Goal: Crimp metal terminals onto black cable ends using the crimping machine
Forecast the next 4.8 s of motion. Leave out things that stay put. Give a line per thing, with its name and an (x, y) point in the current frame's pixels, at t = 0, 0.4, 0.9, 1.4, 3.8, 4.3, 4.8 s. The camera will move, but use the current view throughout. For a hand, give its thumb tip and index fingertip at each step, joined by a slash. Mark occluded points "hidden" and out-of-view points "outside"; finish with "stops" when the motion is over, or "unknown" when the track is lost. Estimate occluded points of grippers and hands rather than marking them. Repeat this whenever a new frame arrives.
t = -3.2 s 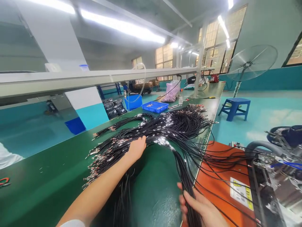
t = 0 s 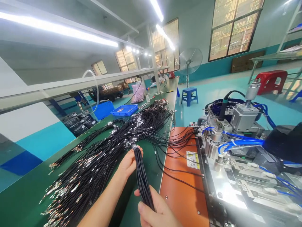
bundle of black cables: (138, 155) (135, 155) (138, 157) (135, 156) (147, 153) (148, 153) (140, 153)
left hand: (141, 149)/(143, 151) (132, 141)/(133, 139) (138, 164)/(143, 154) (131, 156)/(132, 157) (137, 152)/(137, 147) (140, 152)/(140, 147) (157, 179)/(163, 172)
right hand: (139, 199)/(135, 196) (133, 200)/(133, 198) (136, 201)/(135, 198) (145, 196)/(139, 196) unknown

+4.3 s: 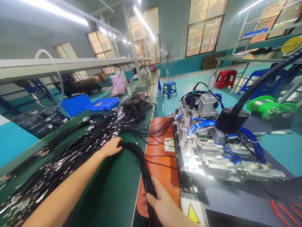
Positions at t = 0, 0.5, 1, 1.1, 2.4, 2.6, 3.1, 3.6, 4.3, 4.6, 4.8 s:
bundle of black cables: (131, 147) (122, 148) (123, 151) stops
single black cable: hidden hidden (168, 204) (171, 190) (163, 186) (163, 185) (163, 185) (164, 185) (163, 186) stops
left hand: (121, 147)/(121, 142) (138, 169)/(144, 162) (161, 197)/(161, 205) (165, 188)/(165, 194) (204, 193)/(203, 197) (205, 194)/(203, 199) (205, 193)/(205, 198) (206, 193)/(204, 197) (204, 190)/(204, 191) (207, 196)/(203, 198) (203, 194)/(201, 199)
right hand: (141, 193)/(143, 182) (171, 190)/(162, 185) (194, 219)/(187, 217) (197, 214)/(189, 201) (208, 191)/(209, 199) (211, 191)/(210, 199) (208, 194)/(209, 197) (210, 192)/(210, 197) (203, 196)/(204, 203) (204, 201)/(205, 206) (203, 200)/(204, 205)

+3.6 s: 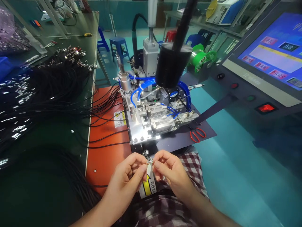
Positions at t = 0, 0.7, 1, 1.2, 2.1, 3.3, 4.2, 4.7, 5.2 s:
left hand: (150, 165)/(150, 167) (149, 162)/(150, 161) (152, 166)/(149, 168) (148, 165)/(148, 168) (148, 162)/(147, 168) (151, 170)/(149, 174) (152, 164)/(149, 165) (150, 164)/(147, 170) (149, 165)/(147, 170)
right hand: (154, 161)/(154, 164) (149, 166)/(150, 171) (150, 170)/(151, 173) (150, 169)/(150, 173) (153, 164)/(153, 169) (149, 166)/(152, 171) (150, 166)/(153, 171) (153, 167)/(155, 168) (153, 167)/(155, 172)

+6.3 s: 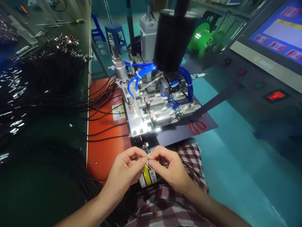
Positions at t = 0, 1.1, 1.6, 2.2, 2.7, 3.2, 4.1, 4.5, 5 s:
single black cable: (100, 180) (99, 181) (99, 180) (101, 159) stops
left hand: (148, 158)/(146, 160) (150, 157)/(146, 162) (150, 158)/(148, 162) (138, 152)/(145, 148) (137, 152)/(146, 145) stops
right hand: (149, 161)/(151, 165) (150, 157)/(151, 162) (150, 155)/(154, 161) (150, 142)/(152, 147) stops

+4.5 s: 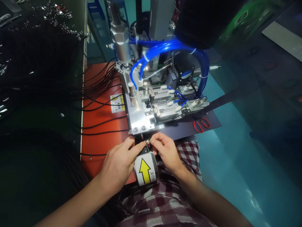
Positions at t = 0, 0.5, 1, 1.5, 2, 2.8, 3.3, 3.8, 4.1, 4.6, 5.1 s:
left hand: (135, 150)/(146, 143) (134, 149)/(146, 142) (135, 151)/(146, 143) (134, 150)/(146, 143) (137, 149)/(144, 144) (136, 149)/(143, 143) (136, 149)/(143, 143) (134, 150)/(143, 143) (128, 159)/(142, 143) (132, 157)/(145, 143) (133, 158)/(145, 143)
right hand: (151, 139)/(153, 143) (151, 140)/(152, 144) (151, 140)/(152, 143) (151, 139)/(152, 141) (154, 135)/(152, 139) (151, 137)/(152, 142) (152, 146)/(151, 150) (153, 139)/(152, 144) (150, 138)/(152, 142) (149, 136)/(150, 143) (153, 133)/(152, 143)

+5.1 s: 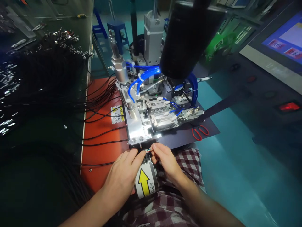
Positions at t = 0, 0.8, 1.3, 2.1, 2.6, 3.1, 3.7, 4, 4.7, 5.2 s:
single black cable: (95, 165) (94, 167) (95, 164) (96, 148) stops
single black cable: hidden hidden hidden (87, 185) (112, 171) (87, 188) (85, 190) (82, 193) stops
left hand: (133, 168)/(145, 153) (122, 172)/(131, 159) (123, 178)/(128, 159) (116, 191)/(121, 191) (117, 170)/(123, 170) (143, 171)/(147, 177) (144, 172)/(142, 176) (147, 179)/(146, 186) (147, 178)/(144, 178) (146, 178)/(144, 179)
right hand: (152, 143)/(152, 153) (148, 146)/(150, 153) (162, 143)/(157, 149) (170, 151)/(169, 155) (155, 164)/(149, 163) (153, 162)/(150, 163) (146, 170)/(149, 173) (147, 170)/(148, 179) (147, 175)/(149, 176) (152, 174)/(150, 176)

